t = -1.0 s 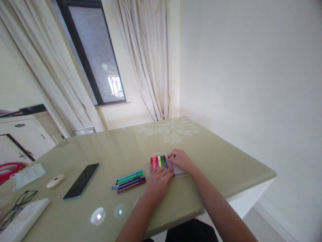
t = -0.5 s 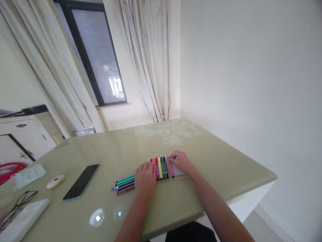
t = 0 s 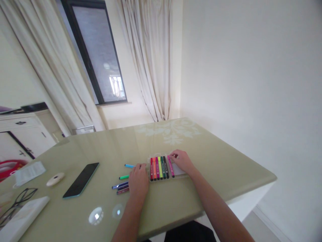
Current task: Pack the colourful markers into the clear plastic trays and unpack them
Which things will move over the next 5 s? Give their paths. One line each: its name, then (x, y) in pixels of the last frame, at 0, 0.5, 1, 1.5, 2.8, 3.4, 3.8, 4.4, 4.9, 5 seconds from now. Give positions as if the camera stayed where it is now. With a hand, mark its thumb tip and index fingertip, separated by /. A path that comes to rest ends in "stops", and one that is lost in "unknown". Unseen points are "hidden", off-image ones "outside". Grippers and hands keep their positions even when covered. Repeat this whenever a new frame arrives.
light blue marker: (131, 166) (132, 165) (159, 162) (167, 160) (172, 163) stops
bright green marker: (124, 177) (124, 177) (124, 177) (124, 177) (124, 177) (124, 177) (124, 177) (129, 169) stops
left hand: (143, 169)/(146, 166) (141, 172)/(147, 168) (151, 163)/(151, 160) (161, 167)/(160, 158) (168, 180)/(178, 174) (170, 178)/(176, 174) (170, 178)/(177, 176) (143, 172)/(146, 168) (139, 170)/(144, 168) (140, 168)/(144, 167)
right hand: (171, 156)/(170, 158) (170, 156)/(170, 158) (165, 158)/(163, 152) (165, 158)/(162, 156) (170, 158)/(169, 154) (171, 157)/(169, 155) (171, 158)/(171, 161) stops

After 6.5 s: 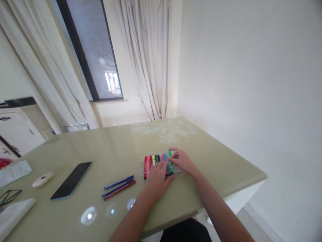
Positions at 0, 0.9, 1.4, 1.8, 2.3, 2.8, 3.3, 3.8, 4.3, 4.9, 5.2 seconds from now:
dark purple marker: (118, 188) (118, 188) (128, 172) (148, 162) (168, 158) (176, 158) (174, 162) (172, 165) (175, 168) stops
dark blue marker: (119, 182) (119, 182) (119, 182) (119, 182) (119, 182) (119, 182) (119, 182) (119, 182) (116, 183) (147, 165) (167, 170)
left hand: (172, 174)/(170, 163) (151, 175)/(155, 168) (128, 171)/(128, 172) (150, 162)/(152, 157) (164, 164)/(165, 160) (171, 171)/(170, 163) (170, 174)/(175, 169) (172, 175)/(177, 170) (135, 169)/(137, 166) (146, 160)/(146, 155) (156, 159)/(154, 160)
right hand: (169, 159)/(168, 150) (170, 157)/(167, 157) (169, 157)/(167, 160) (163, 159)/(162, 157) (171, 150)/(171, 147) (175, 147)/(173, 144) (170, 153)/(168, 151) (170, 157)/(169, 160) (172, 153)/(170, 156) (172, 151)/(170, 154) (166, 158)/(163, 161)

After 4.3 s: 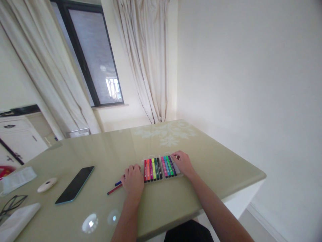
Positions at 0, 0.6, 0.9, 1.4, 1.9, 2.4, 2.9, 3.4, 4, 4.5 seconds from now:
dark blue marker: (119, 183) (146, 162) (164, 166) (169, 169) (174, 159) (174, 163) stops
dark red marker: (115, 189) (115, 189) (115, 189) (115, 189) (115, 189) (115, 189) (115, 189) (155, 159) (179, 163) (177, 163)
left hand: (137, 172)/(138, 169) (146, 163)/(147, 157) (156, 161)/(155, 162) (160, 162)/(160, 161) (170, 174)/(170, 166) (175, 181)/(181, 174) (157, 171)/(159, 168) (152, 164)/(152, 166) (177, 177)/(182, 171) (177, 176)/(182, 171)
right hand: (172, 156)/(171, 158) (172, 153)/(171, 156) (166, 160)/(164, 163) (166, 166)/(161, 164) (171, 155)/(169, 153) (173, 160)/(172, 162) (173, 155)/(174, 162) (168, 157)/(166, 156) (175, 155)/(175, 158) (175, 156)/(174, 157)

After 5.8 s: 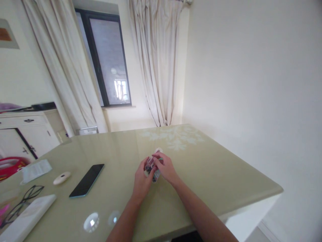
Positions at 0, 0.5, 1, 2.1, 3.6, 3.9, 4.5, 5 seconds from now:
clear plastic marker case: (154, 166) (157, 163) (158, 166) (158, 164) (192, 152) (192, 152) (190, 152) (148, 162)
left hand: (155, 167)/(149, 158) (155, 167)/(154, 162) (154, 165)/(153, 161) (158, 169)/(155, 161) (159, 172)/(157, 175) (154, 168)/(148, 179) (147, 163)/(140, 175) (159, 175)/(155, 163)
right hand: (154, 159)/(152, 157) (156, 166)/(149, 160) (154, 165)/(147, 160) (168, 159)/(164, 154) (171, 163)/(172, 165) (171, 162)/(176, 169) (196, 150)/(198, 147) (166, 162)/(163, 159)

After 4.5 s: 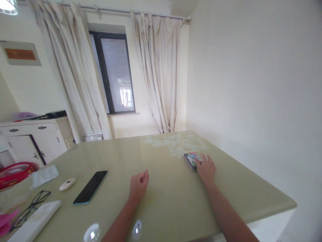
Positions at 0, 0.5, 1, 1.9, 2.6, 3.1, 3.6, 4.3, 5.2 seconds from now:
clear plastic marker case: (193, 160) (150, 170) (149, 174) (151, 174) (153, 181) (152, 186) (166, 184) (169, 183) (169, 183)
red and orange markers: hidden hidden hidden hidden (148, 168) (148, 168) (148, 168) (153, 187) (152, 172)
left hand: (149, 171)/(142, 182) (161, 184)/(157, 170) (148, 170)/(152, 169) (142, 167)/(150, 173) (134, 165)/(141, 166) (140, 169)/(138, 167) (149, 174)/(150, 173) (147, 176)/(149, 172) (150, 172)/(151, 168)
right hand: (199, 157)/(201, 154) (168, 170)/(165, 166) (148, 179)/(146, 171) (160, 168)/(157, 168) (174, 157)/(171, 162) (171, 158)/(168, 162) (169, 162)/(168, 165) (150, 170)/(151, 176) (156, 160)/(156, 169)

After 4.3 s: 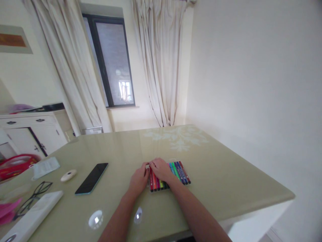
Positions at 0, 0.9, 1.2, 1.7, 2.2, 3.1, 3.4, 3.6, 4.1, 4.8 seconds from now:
red and orange markers: (153, 179) (152, 165) (151, 164) (137, 164) (136, 165) (134, 169) stops
magenta and yellow markers: (160, 184) (160, 184) (160, 184) (160, 184) (160, 184) (165, 171) (165, 170) (165, 168) (157, 167) (155, 163)
left hand: (148, 168)/(150, 165) (150, 164)/(151, 160) (151, 166)/(152, 162) (135, 169)/(136, 169) (150, 167)/(150, 166) (142, 166)/(146, 162) (150, 164)/(153, 161) (151, 165)/(152, 161) stops
right hand: (151, 162)/(151, 169) (156, 153)/(157, 162) (153, 157)/(152, 160) (155, 160)/(156, 166) (154, 159)/(156, 165) (167, 148)/(167, 159) (168, 148)/(167, 159) (173, 147)/(170, 157) (162, 150)/(163, 159) (158, 152)/(156, 158)

